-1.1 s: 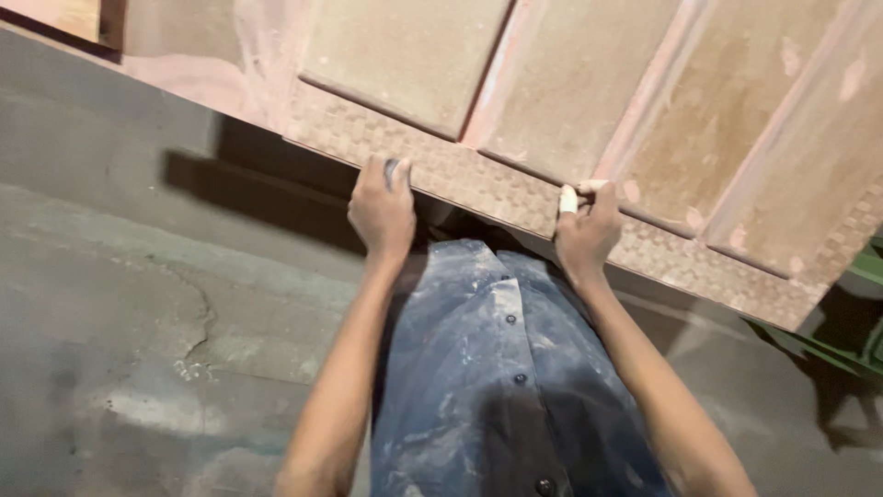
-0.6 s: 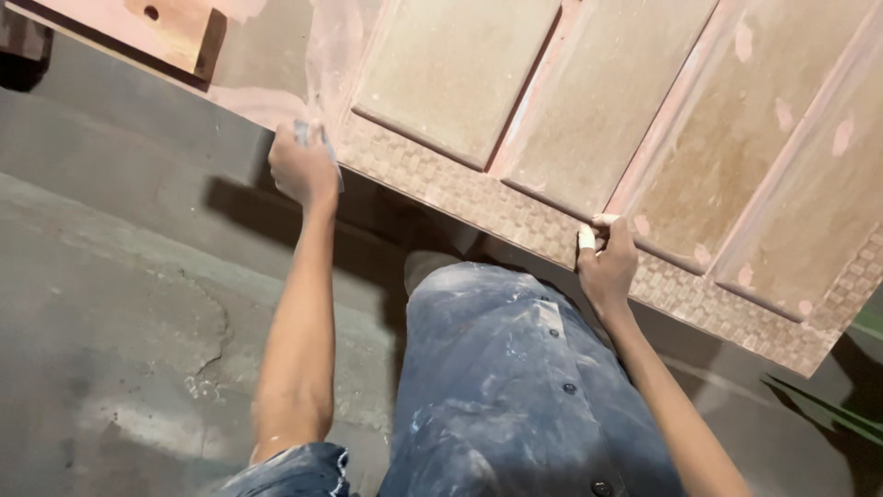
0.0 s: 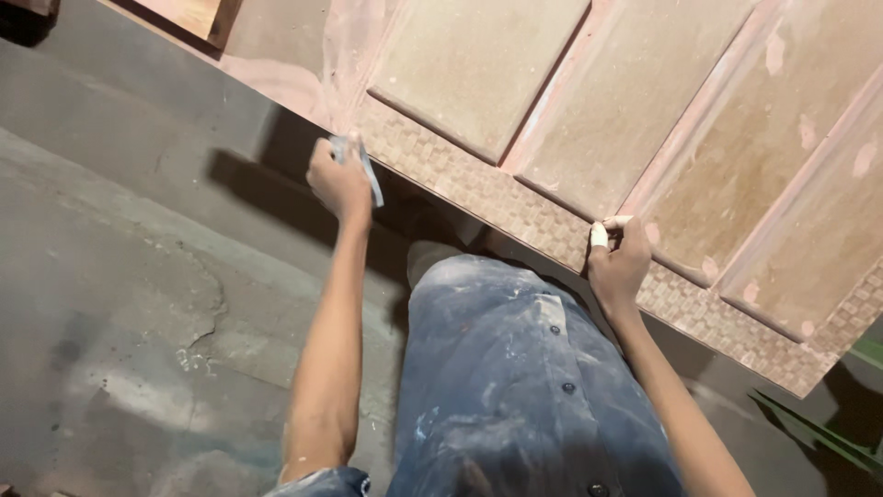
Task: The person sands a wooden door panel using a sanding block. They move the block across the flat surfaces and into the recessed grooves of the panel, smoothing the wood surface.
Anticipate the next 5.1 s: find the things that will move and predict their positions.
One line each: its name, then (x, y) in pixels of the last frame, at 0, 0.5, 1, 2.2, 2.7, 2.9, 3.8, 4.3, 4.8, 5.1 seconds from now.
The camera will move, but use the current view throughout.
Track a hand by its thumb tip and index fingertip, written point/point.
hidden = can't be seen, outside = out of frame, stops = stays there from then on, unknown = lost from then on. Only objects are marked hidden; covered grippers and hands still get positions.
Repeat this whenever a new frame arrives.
gray sandpaper piece: (359, 166) (346, 158) (350, 149) (387, 127) (438, 147) (461, 187) (614, 179) (588, 221) (615, 131) outside
left hand: (356, 133)/(344, 155) (344, 134)/(335, 145) (336, 121)/(332, 144) (392, 113)/(387, 107) (435, 123)/(425, 116) (469, 156)/(458, 158) (549, 143)/(549, 89) (614, 104)/(667, 46) outside outside
right hand: (598, 224)/(606, 229) (596, 215)/(605, 217) (595, 222)/(605, 227) (592, 215)/(605, 216) (589, 216)/(602, 210) (591, 217)/(597, 207) (596, 204)/(624, 169) (582, 228)/(603, 218) (602, 151)/(604, 149) outside

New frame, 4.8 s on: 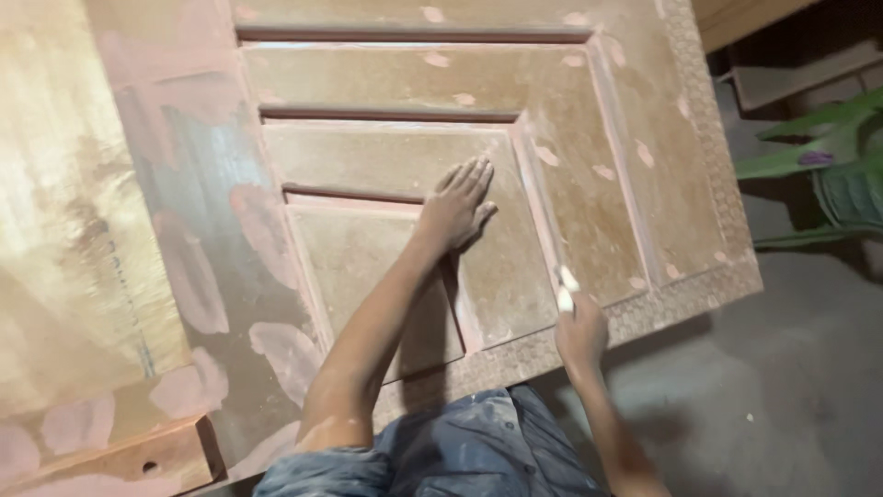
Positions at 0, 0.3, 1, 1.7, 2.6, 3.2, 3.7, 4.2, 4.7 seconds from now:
gray sandpaper piece: (560, 280) (518, 182) (354, 137) (656, 225) (540, 292) (340, 114) (288, 64) (267, 25) (281, 24)
left hand: (492, 205)/(479, 164) (356, 180)/(319, 154) (349, 187)/(321, 156) (392, 179)/(411, 197) (534, 264)/(530, 267) (264, 151)/(235, 151) (238, 74)/(178, 55) (237, 77)/(179, 60) (235, 74)/(171, 51)
right hand: (566, 298)/(565, 293) (502, 199)/(500, 191) (349, 171)/(340, 142) (617, 240)/(639, 206) (541, 292)/(535, 267) (348, 135)/(321, 100) (256, 88)/(252, 46) (238, 71)/(253, 28) (255, 68)/(264, 33)

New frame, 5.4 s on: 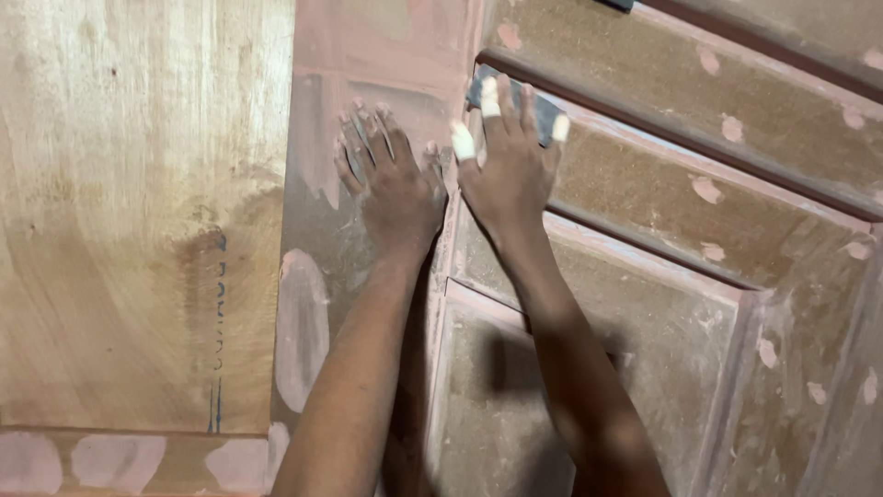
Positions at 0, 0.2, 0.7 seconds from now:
gray sandpaper piece: (516, 106) (515, 141) (519, 177)
right hand: (470, 152)/(485, 119) (461, 181)/(484, 127) (470, 210)/(487, 158)

